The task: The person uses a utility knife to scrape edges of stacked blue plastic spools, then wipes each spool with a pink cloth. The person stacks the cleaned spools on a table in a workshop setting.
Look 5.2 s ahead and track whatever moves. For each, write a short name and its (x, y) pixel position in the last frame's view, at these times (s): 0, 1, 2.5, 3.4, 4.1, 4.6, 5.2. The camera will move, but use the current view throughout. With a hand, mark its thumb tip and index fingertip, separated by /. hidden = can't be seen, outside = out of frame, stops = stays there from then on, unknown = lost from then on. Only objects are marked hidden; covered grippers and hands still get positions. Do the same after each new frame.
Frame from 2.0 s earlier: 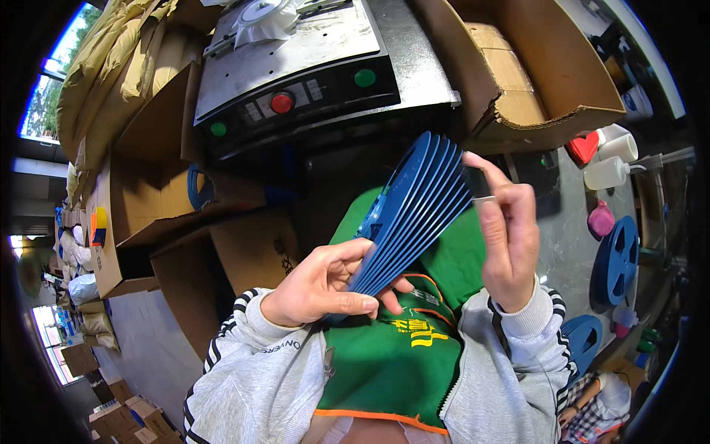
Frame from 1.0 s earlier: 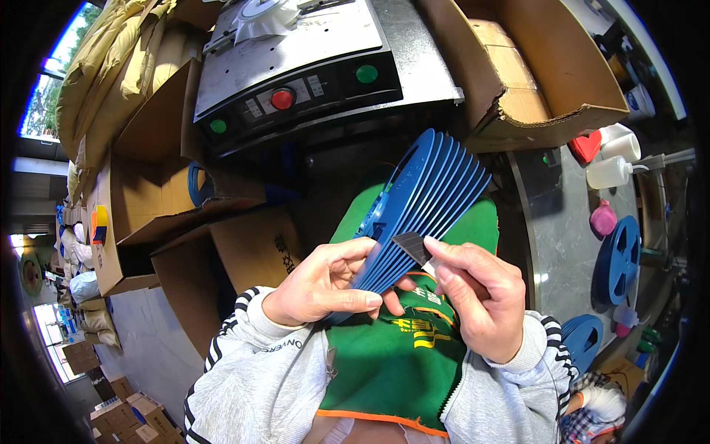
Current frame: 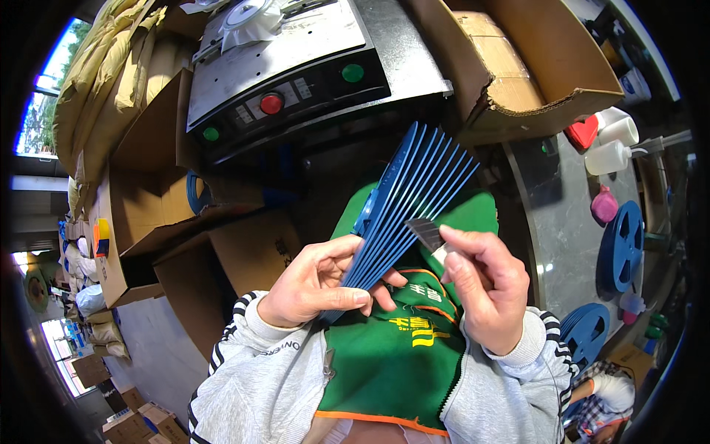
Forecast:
stack of blue plastic spools: (402, 211) (383, 220) (350, 166) (396, 227) (410, 264) (437, 235) (429, 235)
utility knife blade with taped handle: (435, 244) (472, 169) (395, 254) (417, 285) (499, 247) (562, 214) (515, 194)
left hand: (369, 298)/(389, 249) (318, 322)/(344, 271) (314, 319)/(325, 240) (405, 215)/(412, 192) (333, 263)/(366, 262) (370, 311)/(375, 245) (388, 330)/(414, 293)
right hand: (451, 257)/(443, 231) (469, 172)/(463, 179) (399, 230)/(375, 232) (371, 316)/(379, 271) (512, 195)/(481, 197) (588, 166)/(555, 174) (551, 150)/(498, 148)

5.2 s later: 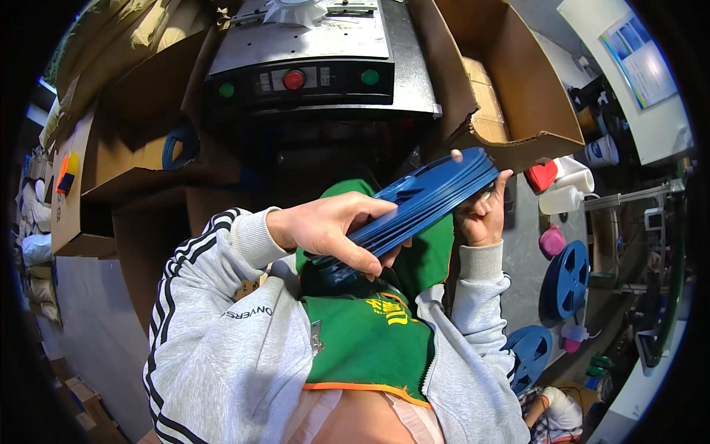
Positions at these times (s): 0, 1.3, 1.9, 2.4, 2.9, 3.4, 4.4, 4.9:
stack of blue plastic spools: (410, 211) (397, 209) (389, 206) (388, 189) stops
utility knife blade with taped handle: (479, 200) (456, 198) (454, 190) (461, 238) (413, 235) (411, 233) (407, 233) (405, 236)
left hand: (380, 273)/(400, 248) (359, 264)/(382, 244) (377, 252)/(387, 239) (371, 235)/(384, 222) (375, 237)/(385, 224) (375, 239)/(387, 225) stops
right hand: (513, 170)/(471, 161) (429, 220)/(422, 153) (424, 210)/(414, 164) (475, 211)/(437, 218) (412, 244)/(413, 207) (413, 245)/(412, 205) (417, 248)/(412, 215) (411, 255)/(409, 219)

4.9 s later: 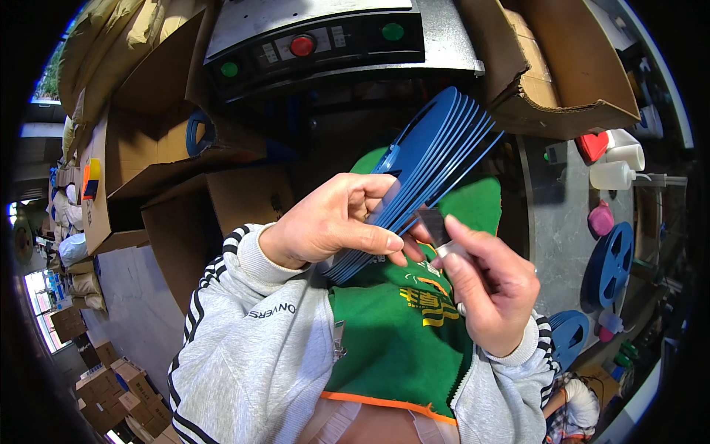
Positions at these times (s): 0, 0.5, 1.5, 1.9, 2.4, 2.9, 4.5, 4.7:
utility knife blade with taped handle: (442, 240) (428, 243) (433, 241) (454, 231) (435, 241) (452, 214) (448, 220) (441, 213)
right hand: (449, 262)/(447, 220) (443, 261)/(438, 223) (443, 258)/(441, 219) (464, 249)/(460, 205) (447, 259)/(442, 220) (456, 240)/(458, 197) (451, 244)/(442, 203) (451, 234)/(441, 194)

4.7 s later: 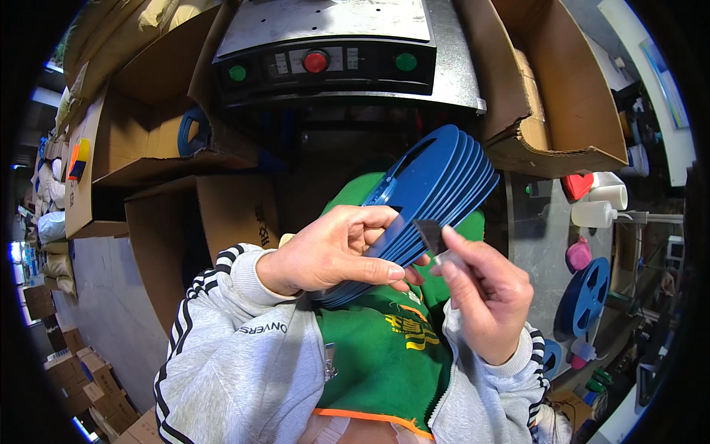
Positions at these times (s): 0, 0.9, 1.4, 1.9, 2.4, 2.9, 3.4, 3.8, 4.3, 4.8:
utility knife blade with taped handle: (439, 249) (424, 252) (445, 242) (428, 245) (450, 258) (377, 315) (507, 226) (484, 248) (457, 235) (450, 245)
left hand: (404, 275)/(422, 240) (403, 274)/(421, 243) (401, 255)/(409, 224) (399, 251)/(405, 224) (392, 271)/(411, 219) (392, 279)/(415, 216) (391, 286)/(422, 222) (392, 285)/(420, 227) (395, 275)/(418, 231) (398, 277)/(419, 233)
right hand: (447, 269)/(442, 231) (436, 273)/(431, 235) (453, 262)/(453, 223) (440, 266)/(439, 228) (444, 276)/(457, 255) (399, 292)/(411, 286) (510, 237)/(509, 231) (482, 263)/(486, 247) (463, 250)/(463, 213) (456, 262)/(457, 226)

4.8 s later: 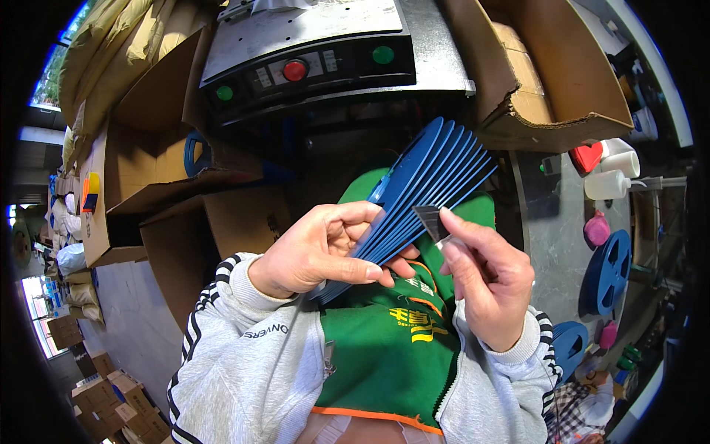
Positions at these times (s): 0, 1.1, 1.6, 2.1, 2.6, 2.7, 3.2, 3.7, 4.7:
utility knife blade with taped handle: (439, 235) (428, 241) (410, 249) (421, 243) (435, 232) (440, 227) (434, 236) (424, 250) (404, 262)
right hand: (449, 253)/(444, 214) (447, 252)/(434, 215) (436, 257)/(419, 222) (438, 257)/(428, 217) (448, 251)/(442, 211) (447, 252)/(442, 211) (438, 258)/(435, 217) (438, 266)/(432, 225) (424, 273)/(416, 235)

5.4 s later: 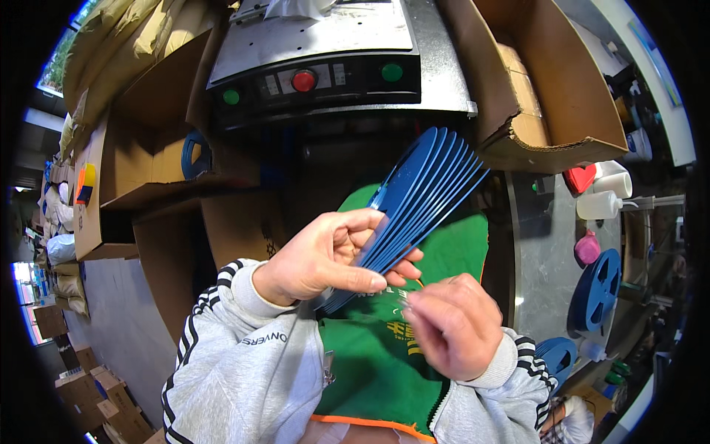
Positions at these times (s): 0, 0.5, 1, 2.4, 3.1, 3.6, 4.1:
stack of blue plastic spools: (413, 209) (430, 214) (426, 233) (393, 224) (392, 213) stops
utility knife blade with taped handle: (405, 297) (362, 311) (515, 224) hidden (540, 269) stops
translucent squeeze bottle: (598, 206) (598, 206) (598, 206) (599, 206) (578, 280) (566, 290) (566, 286)
left hand: (385, 284)/(407, 237) (371, 298)/(394, 237) (356, 304)/(378, 246) (324, 214)/(318, 226) (327, 202)/(323, 220) (326, 207)/(322, 223) (324, 207)/(322, 227)
right hand: (404, 312)/(414, 296) (381, 302)/(393, 287) (527, 216)/(520, 218) (588, 193)/(606, 219) (567, 282)/(578, 276) (562, 287)/(569, 284) (566, 282)/(572, 282)

